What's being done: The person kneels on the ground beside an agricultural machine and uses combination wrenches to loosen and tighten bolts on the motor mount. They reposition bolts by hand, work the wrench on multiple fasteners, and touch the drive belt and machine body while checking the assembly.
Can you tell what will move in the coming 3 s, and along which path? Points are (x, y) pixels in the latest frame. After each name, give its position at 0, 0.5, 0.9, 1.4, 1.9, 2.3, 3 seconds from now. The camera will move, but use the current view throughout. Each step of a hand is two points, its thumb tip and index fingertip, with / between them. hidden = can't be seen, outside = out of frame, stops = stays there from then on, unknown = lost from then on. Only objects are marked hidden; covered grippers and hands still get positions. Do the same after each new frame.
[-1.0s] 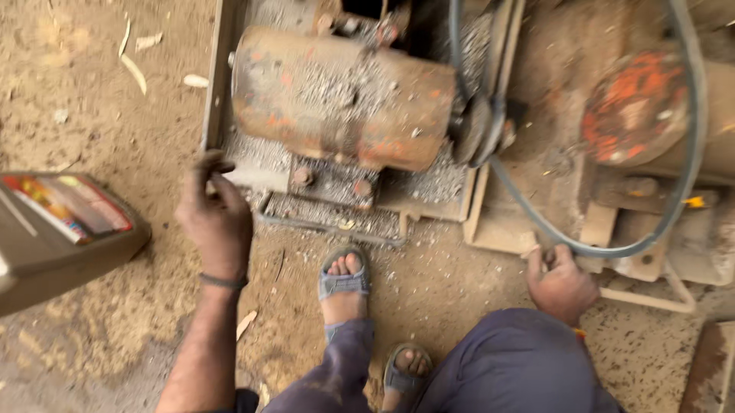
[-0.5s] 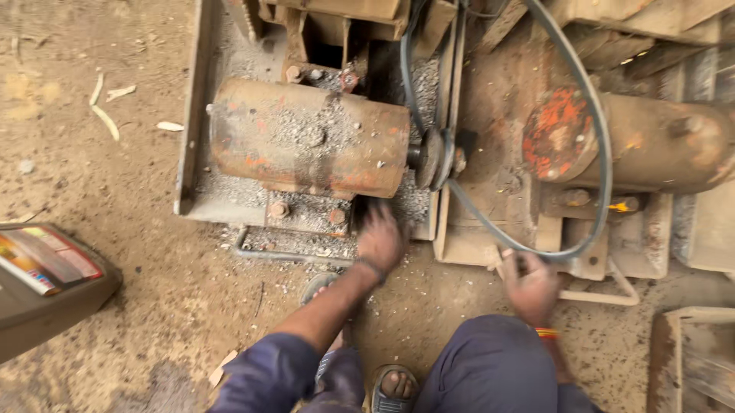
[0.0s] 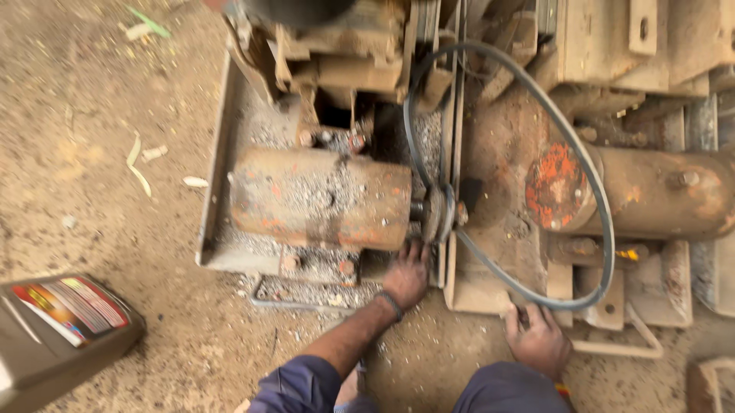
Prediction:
grey metal shavings: (323, 195) (323, 195) (320, 191) (328, 187) (362, 209) hidden hidden
left hand: (422, 269)/(424, 242) (412, 299)/(395, 277) (377, 247)/(343, 181) (384, 224)/(341, 156) (452, 312)/(454, 268) (334, 268)/(307, 221) (416, 284)/(399, 232)
right hand: (511, 306)/(521, 316) (518, 303)/(521, 307) (511, 307)/(508, 306) (516, 306)/(520, 311) (519, 303)/(523, 303) (507, 307)/(519, 312) (509, 301)/(523, 306)

